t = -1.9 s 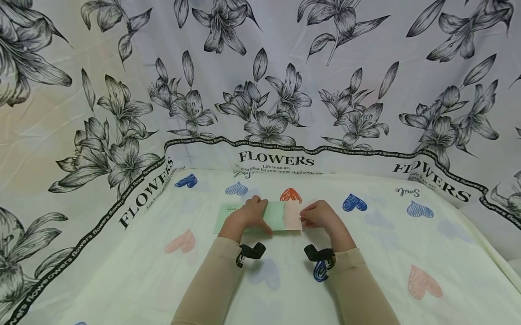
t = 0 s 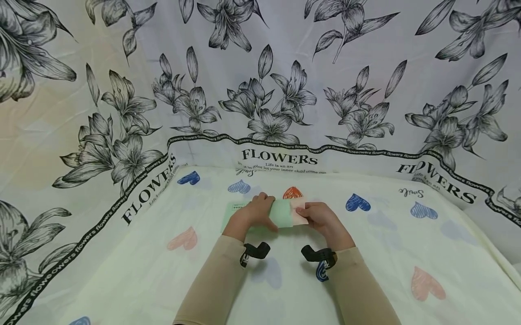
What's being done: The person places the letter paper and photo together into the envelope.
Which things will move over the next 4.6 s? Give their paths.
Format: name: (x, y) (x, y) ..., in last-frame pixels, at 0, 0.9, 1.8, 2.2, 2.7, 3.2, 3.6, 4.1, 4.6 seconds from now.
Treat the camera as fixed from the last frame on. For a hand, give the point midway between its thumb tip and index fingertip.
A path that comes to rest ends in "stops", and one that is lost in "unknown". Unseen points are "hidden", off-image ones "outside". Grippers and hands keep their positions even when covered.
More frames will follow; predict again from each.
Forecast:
right hand: (291, 209) (297, 207) (293, 205) (290, 207) (290, 205) (289, 203) (286, 195) (285, 191) unknown

